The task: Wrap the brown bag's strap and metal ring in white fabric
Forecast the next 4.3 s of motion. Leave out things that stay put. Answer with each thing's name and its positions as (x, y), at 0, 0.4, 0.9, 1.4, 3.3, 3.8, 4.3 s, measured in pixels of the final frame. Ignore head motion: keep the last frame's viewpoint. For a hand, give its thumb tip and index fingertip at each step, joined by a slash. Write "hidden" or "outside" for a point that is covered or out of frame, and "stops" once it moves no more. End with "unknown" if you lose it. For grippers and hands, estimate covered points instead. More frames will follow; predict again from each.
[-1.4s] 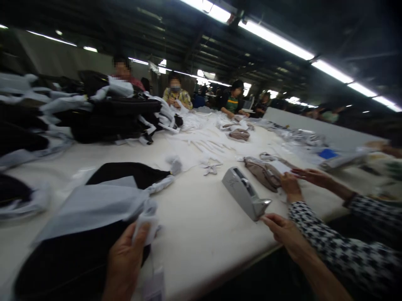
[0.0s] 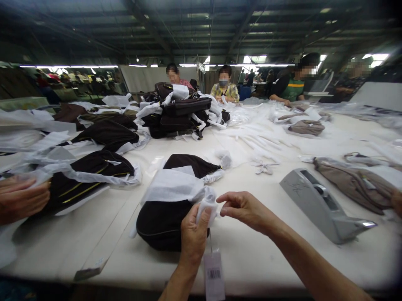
dark brown bag with white-wrapped strap: (174, 201) (178, 198) (182, 196) (181, 198) hidden hidden hidden
left hand: (210, 209)/(212, 210) (210, 212)/(211, 206) (200, 210)/(200, 197) (213, 216)/(210, 203) unknown
right hand: (220, 212)/(217, 208) (219, 212)/(216, 205) (213, 208)/(212, 216) (216, 200)/(212, 205) (362, 194)/(353, 190) (376, 211)/(369, 206) (365, 244)/(366, 248)

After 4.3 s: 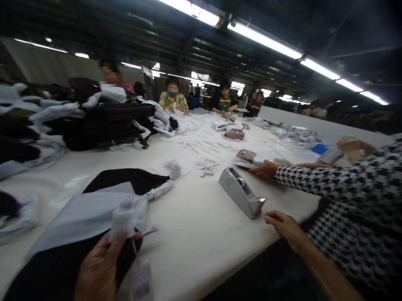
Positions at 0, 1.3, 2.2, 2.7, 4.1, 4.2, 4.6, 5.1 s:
dark brown bag with white-wrapped strap: hidden (85, 239) (100, 232) (99, 232) (103, 226) (102, 228) (100, 231) (96, 236)
right hand: (263, 215)/(265, 218) (139, 232)/(148, 232) (149, 227)/(148, 218) (143, 231)/(138, 235) (94, 266)/(99, 253) (102, 260)/(103, 251) (112, 271)/(105, 252) (149, 246)/(142, 239)

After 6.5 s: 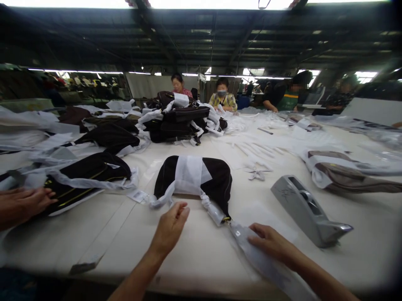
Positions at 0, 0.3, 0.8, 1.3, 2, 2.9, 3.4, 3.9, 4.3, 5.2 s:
dark brown bag with white-wrapped strap: (195, 180) (202, 173) (207, 171) (206, 171) (204, 172) (200, 175) (199, 183) (206, 191) (204, 191) (212, 188)
flat white fabric sheet: (259, 219) (259, 219) (251, 227) (253, 233) (249, 197) (254, 180) stops
small white fabric scrap: (215, 214) (211, 206) (208, 202) (202, 202) (194, 200) (184, 202) (180, 218) (173, 224) (178, 220) (189, 227)
left hand: (182, 203)/(183, 200) (196, 181)/(192, 178) (203, 197)/(200, 199) (211, 193)/(210, 193) (195, 192)/(193, 194) (181, 200)/(181, 202) (178, 221)/(178, 221) (174, 226)/(173, 223) (178, 233)/(177, 216) (186, 227)/(190, 232)
right hand: (250, 239)/(248, 240) (242, 234)/(240, 245) (242, 212)/(243, 210) (244, 219)/(250, 223) (257, 196)/(265, 187) (220, 225)/(218, 217) (209, 222)/(198, 210) (202, 220)/(199, 217) (187, 216)/(189, 204) (193, 230)/(193, 201)

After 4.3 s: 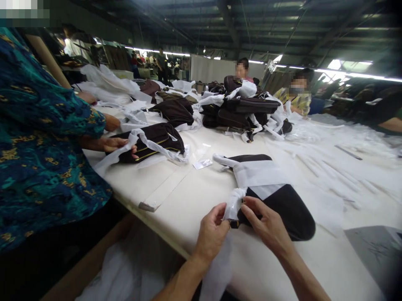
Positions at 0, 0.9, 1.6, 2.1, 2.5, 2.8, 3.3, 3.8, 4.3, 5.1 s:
dark brown bag with white-wrapped strap: (271, 194) (281, 196) (284, 198) (282, 200) (280, 199) (278, 199) (280, 200) (278, 201) (280, 201) (282, 204)
small white fabric scrap: (232, 209) (259, 222) (269, 227) (263, 223) (262, 221) (255, 224) (251, 223) (247, 225) (252, 225) (245, 228)
left hand: (231, 222)/(232, 205) (243, 221)/(247, 227) (243, 225)/(246, 231) (238, 226)/(236, 225) (241, 225)/(236, 224) (233, 227)/(230, 221) (230, 218)/(234, 217) (231, 219)/(232, 221) (233, 218)/(232, 218) (225, 212)/(225, 213)
right hand: (244, 210)/(243, 198) (245, 226)/(248, 198) (247, 229)/(248, 206) (240, 229)/(243, 205) (237, 227)/(242, 203) (235, 225)/(238, 218) (235, 230)/(232, 220) (234, 231)/(230, 220) (235, 236)/(232, 220) (244, 235)/(242, 220)

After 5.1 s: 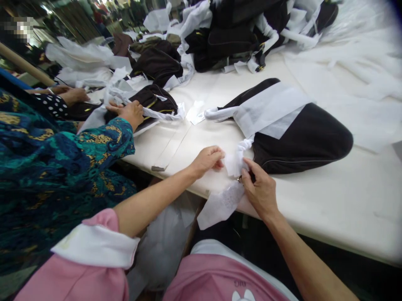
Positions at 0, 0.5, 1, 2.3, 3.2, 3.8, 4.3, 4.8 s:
dark brown bag with white-wrapped strap: (289, 128) (278, 124) (286, 125) (289, 118) (246, 130) (264, 125) (281, 120) (296, 112)
small white fabric scrap: (233, 162) (292, 167) outside stops
left hand: (223, 155)/(224, 156) (227, 155)/(233, 161) (245, 157)/(241, 155) (238, 142)/(239, 146) (239, 145)/(242, 143) unknown

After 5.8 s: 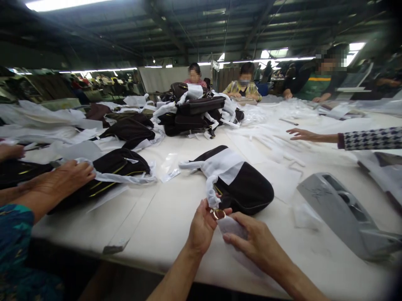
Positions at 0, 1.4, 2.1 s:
dark brown bag with white-wrapped strap: (234, 179) (228, 176) (218, 185)
left hand: (205, 200)/(216, 196) (215, 206)/(218, 195) (202, 205)/(201, 194)
right hand: (226, 235)/(224, 225) (229, 202)/(223, 206) (219, 209)/(214, 204)

